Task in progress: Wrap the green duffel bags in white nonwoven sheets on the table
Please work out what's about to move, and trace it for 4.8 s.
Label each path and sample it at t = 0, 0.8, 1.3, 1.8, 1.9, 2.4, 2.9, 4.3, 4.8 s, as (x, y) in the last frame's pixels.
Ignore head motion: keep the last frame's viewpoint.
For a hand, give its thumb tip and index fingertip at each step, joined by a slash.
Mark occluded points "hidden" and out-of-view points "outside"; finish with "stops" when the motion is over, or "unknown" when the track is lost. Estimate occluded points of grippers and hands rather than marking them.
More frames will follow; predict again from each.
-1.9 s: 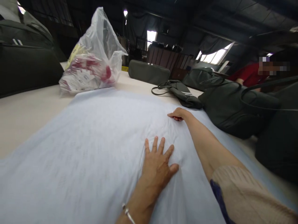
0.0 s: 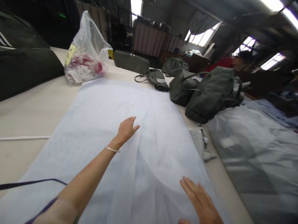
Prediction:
white nonwoven sheet: (130, 149) (121, 185) (125, 181) (126, 181) (126, 179) (131, 167) (132, 156) stops
left hand: (136, 124)/(135, 117) outside outside outside outside outside outside outside/(148, 193) (136, 210)/(137, 186)
right hand: (182, 216)/(180, 187) outside unknown

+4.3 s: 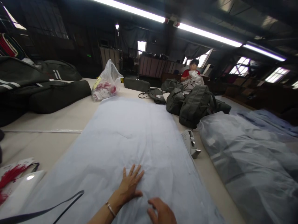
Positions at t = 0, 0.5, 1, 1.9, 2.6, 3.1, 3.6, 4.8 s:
left hand: (139, 194)/(144, 172) (135, 181)/(136, 167) (138, 173)/(138, 161) (138, 171)/(140, 162) (136, 169)/(142, 160) (138, 172)/(143, 160) (139, 172)/(144, 160) (141, 175)/(144, 161)
right hand: (149, 202)/(146, 195) (142, 167)/(141, 157) (143, 168)/(144, 157) (148, 161)/(147, 154) (200, 148)/(199, 150) (201, 148)/(201, 149) (197, 160)/(204, 161) (147, 129)/(150, 129)

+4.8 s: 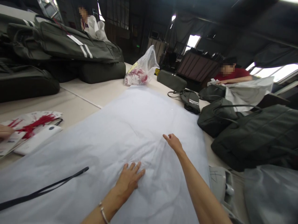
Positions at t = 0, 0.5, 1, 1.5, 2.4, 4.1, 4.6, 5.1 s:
white nonwoven sheet: (140, 149) (140, 149) (140, 149) (140, 149) (127, 156) (132, 177) stops
left hand: (135, 186)/(145, 172) (140, 175)/(147, 161) (111, 205)/(118, 197) outside outside/(105, 216) outside outside outside
right hand: (162, 136)/(166, 137) (149, 141)/(154, 133) (139, 204)/(138, 187) outside outside unknown

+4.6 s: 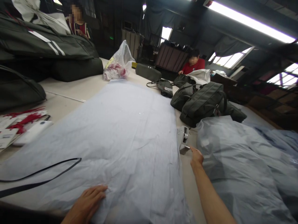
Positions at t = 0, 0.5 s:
right hand: (189, 146)/(189, 147) (183, 161)/(183, 163)

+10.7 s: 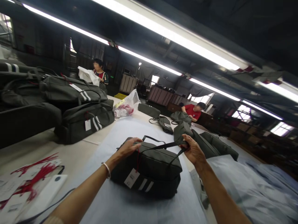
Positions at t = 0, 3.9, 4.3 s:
green duffel bag with white stripes: (147, 169) (147, 162) (147, 166)
left hand: (140, 145)/(142, 143) (150, 140)/(149, 141) (162, 160)/(162, 150)

